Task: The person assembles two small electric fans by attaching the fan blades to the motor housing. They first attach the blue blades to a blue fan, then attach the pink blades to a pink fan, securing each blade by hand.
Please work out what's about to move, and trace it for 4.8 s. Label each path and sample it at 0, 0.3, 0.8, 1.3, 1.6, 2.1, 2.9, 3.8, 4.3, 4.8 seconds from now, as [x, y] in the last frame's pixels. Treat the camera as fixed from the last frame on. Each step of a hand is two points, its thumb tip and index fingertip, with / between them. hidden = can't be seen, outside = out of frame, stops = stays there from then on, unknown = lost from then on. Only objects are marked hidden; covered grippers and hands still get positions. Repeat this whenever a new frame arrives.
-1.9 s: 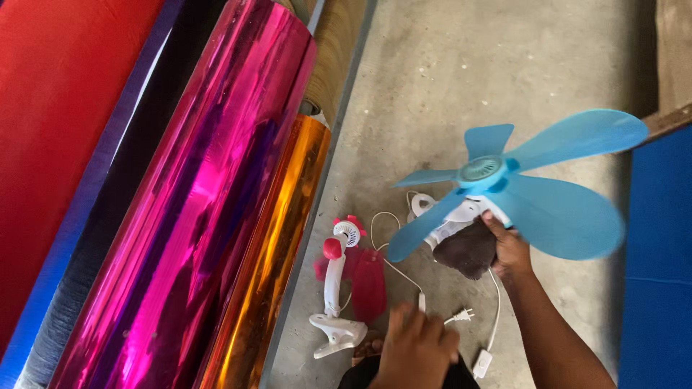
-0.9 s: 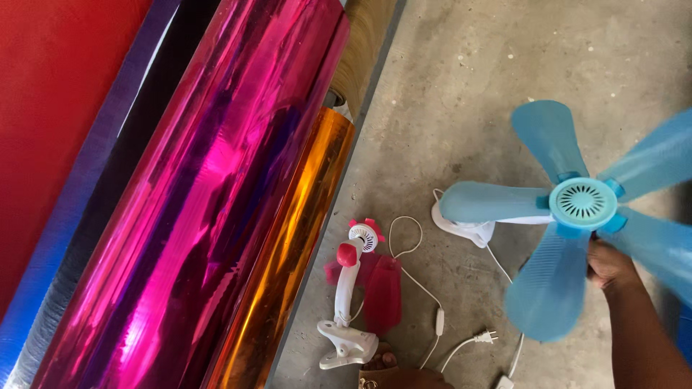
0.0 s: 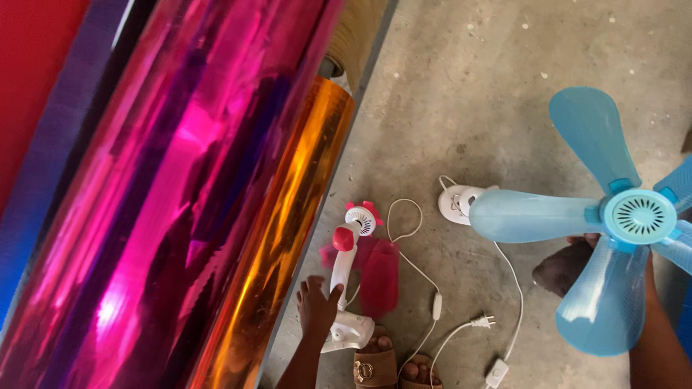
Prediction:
blue-bladed clip fan: [625, 216] [616, 214] [587, 212] [586, 248] [584, 257] [595, 276] stops
pink and white clip fan body: [343, 263] [343, 262] [351, 248] [386, 241] [418, 260] [460, 287] [422, 255] [407, 257] [408, 274] [393, 271]
dark brown cloth: [562, 270] [548, 257] [521, 260] [514, 272] [503, 281] [531, 373] hidden [495, 290] [461, 362] [461, 342]
translucent pink fan blade: [378, 279] [378, 279] [378, 279] [378, 279] [378, 279] [378, 279] [378, 279] [378, 279] [441, 283] [434, 286]
left hand: [343, 288]/[322, 280] [356, 287]/[329, 261] [362, 259]/[346, 244] [384, 285]/[367, 237] [409, 297]/[390, 244] [435, 323]/[427, 260] [410, 306]/[384, 238] [403, 299]/[366, 235] [395, 313]/[376, 258] [412, 308]/[384, 246]
right hand: [590, 221]/[592, 221] [594, 205]/[597, 204] [566, 228]/[573, 226] [557, 251]/[566, 248] [546, 258]/[555, 256] [546, 335]/[554, 332] [412, 252]/[421, 244] [449, 271]/[452, 263] [450, 325]/[455, 320] [452, 292]/[467, 288]

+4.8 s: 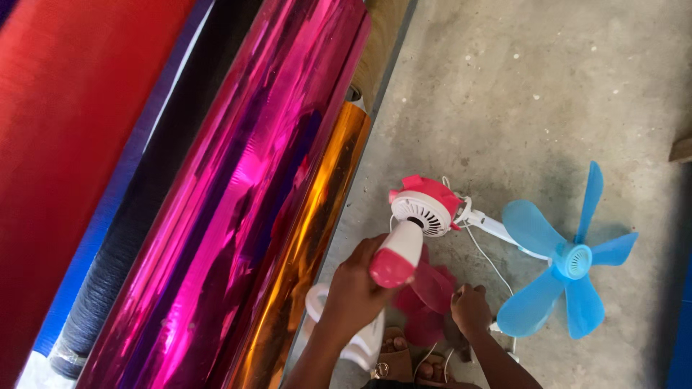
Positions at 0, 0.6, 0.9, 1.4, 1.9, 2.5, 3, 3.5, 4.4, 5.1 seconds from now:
pink and white clip fan body: [400, 251] [397, 252] [400, 255] [395, 296] outside outside outside outside outside outside
dark brown cloth: [458, 337] [452, 327] [457, 341] outside outside outside outside outside outside outside
translucent pink fan blade: [431, 287] [431, 276] [439, 286] [544, 344] outside outside outside outside outside outside
left hand: [416, 281]/[391, 233] [423, 307]/[390, 213] [420, 330]/[369, 205] [346, 291]/[396, 253] outside/[446, 338] outside outside outside outside outside
right hand: [448, 291]/[462, 287] [446, 291]/[455, 289] [461, 301]/[467, 303] [560, 359]/[563, 351] outside outside outside outside outside outside

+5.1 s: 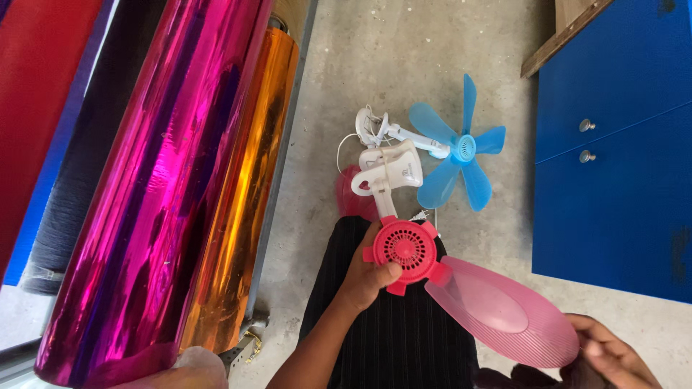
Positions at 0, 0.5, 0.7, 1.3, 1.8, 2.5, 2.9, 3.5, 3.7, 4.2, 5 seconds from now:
pink and white clip fan body: [402, 242] [394, 249] [380, 249] [371, 248] [396, 250] [407, 263] [410, 263] [413, 258] [414, 259] [414, 260] [399, 260]
dark brown cloth: [530, 378] [535, 292] [486, 252] [451, 181] stops
translucent pink fan blade: [501, 311] [495, 323] [480, 321] [465, 311] [489, 320] [493, 337] [490, 340] [481, 348] [483, 350] [468, 349] [442, 342]
left hand: [396, 268]/[402, 225] [387, 276]/[394, 232] [373, 276]/[382, 232] [365, 275]/[372, 233] [379, 270]/[396, 233] [408, 286]/[410, 243] [408, 291]/[411, 242] [407, 276]/[416, 236] [408, 275]/[418, 239] [406, 277]/[419, 243] [390, 261]/[413, 236]
right hand: [581, 338]/[556, 323] [558, 271]/[552, 268] [513, 229]/[511, 227] [480, 194]/[474, 192] [483, 304]/[471, 298] [477, 305]/[485, 323] [485, 307]/[482, 327] [476, 314]/[473, 330] [479, 312]/[480, 336] [471, 318]/[474, 339] [458, 329]/[452, 336]

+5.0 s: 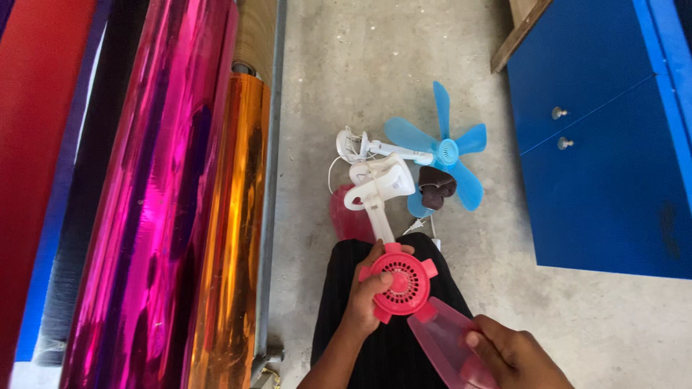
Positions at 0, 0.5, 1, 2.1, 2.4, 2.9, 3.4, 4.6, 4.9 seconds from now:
pink and white clip fan body: [396, 274] [399, 268] [400, 263] [405, 276] [396, 270] [395, 269] [386, 271] [371, 265] [374, 264]
translucent pink fan blade: [454, 348] [472, 338] [481, 317] [475, 335] [498, 314] [504, 293] [501, 289] [477, 253] [470, 237]
left hand: [387, 278]/[406, 248] [385, 272]/[405, 247] [390, 271]/[405, 247] [390, 280]/[412, 257] [381, 273]/[400, 250] [385, 278]/[398, 250] [367, 277]/[385, 251] [358, 280]/[369, 249] [364, 278]/[368, 248]
right hand: [467, 332]/[463, 340] [474, 312]/[479, 333] [462, 346]/[485, 271] [451, 303]/[473, 303] [458, 317]/[472, 275] [468, 307]/[478, 308] [438, 323]/[461, 313] [491, 272]/[473, 227] [484, 248]/[467, 205]

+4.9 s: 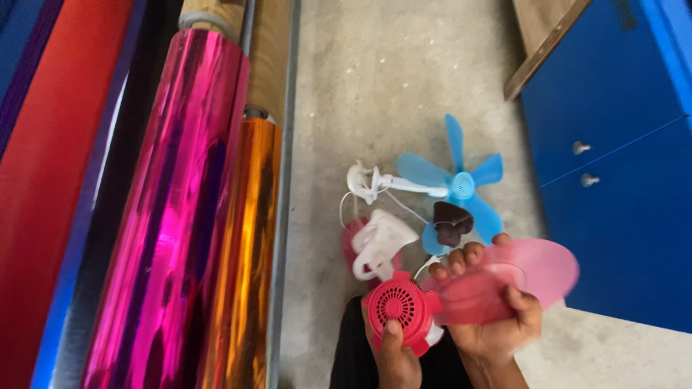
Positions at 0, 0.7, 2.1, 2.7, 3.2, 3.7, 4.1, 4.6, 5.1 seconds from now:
pink and white clip fan body: [397, 306] [430, 317] [405, 313] [417, 318] [408, 321] [416, 308] [421, 316] [416, 320] [411, 309]
translucent pink fan blade: [502, 281] [456, 239] [448, 265] [439, 240] [440, 262] [450, 239] [453, 244] [454, 251] [434, 231]
left hand: [389, 324]/[389, 286] [426, 337]/[418, 288] [428, 327]/[434, 290] [423, 335]/[430, 290] [424, 340]/[425, 287] [434, 326]/[431, 289] [432, 327]/[437, 285] [431, 339]/[424, 294] [417, 314]/[425, 277]
right hand: [518, 295]/[496, 246] [478, 225]/[442, 215] [457, 265]/[450, 257] [447, 220]/[427, 226] [449, 258]/[435, 252] [473, 225]/[445, 213] [488, 262]/[418, 217] [451, 260]/[409, 252] [476, 243]/[438, 213]

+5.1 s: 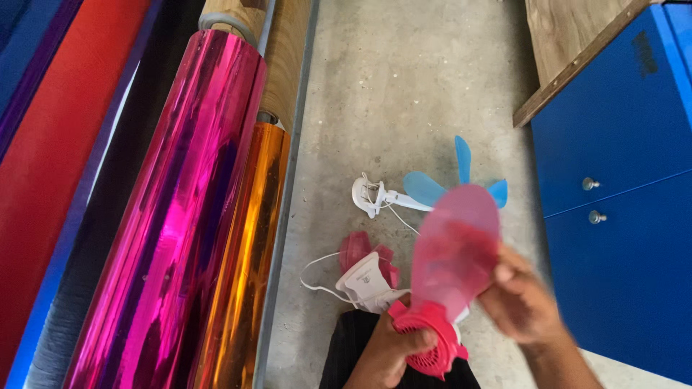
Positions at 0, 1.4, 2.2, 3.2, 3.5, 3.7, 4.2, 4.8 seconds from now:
pink and white clip fan body: [422, 328] [425, 329] [422, 332] [360, 269] [377, 268] [377, 266] [375, 260] [404, 281]
translucent pink fan blade: [455, 252] [462, 249] [455, 254] [327, 202] [355, 203] [361, 201] [350, 187] [388, 192]
translucent pink fan blade: hidden hidden hidden hidden hidden hidden [442, 300] [517, 280]
left hand: [430, 335]/[437, 296] [422, 322]/[443, 310] [422, 326]/[433, 296] [352, 274]/[357, 253] [368, 272]/[382, 247] [372, 270]/[381, 246] [376, 262]/[377, 241] [413, 286]/[417, 262]
right hand: [499, 269]/[459, 234] [475, 204]/[468, 197] [466, 212]/[460, 214] [400, 288]/[404, 284] [380, 304]/[381, 302] [379, 301]/[380, 299] [462, 291]/[464, 286] [498, 257]/[491, 249]

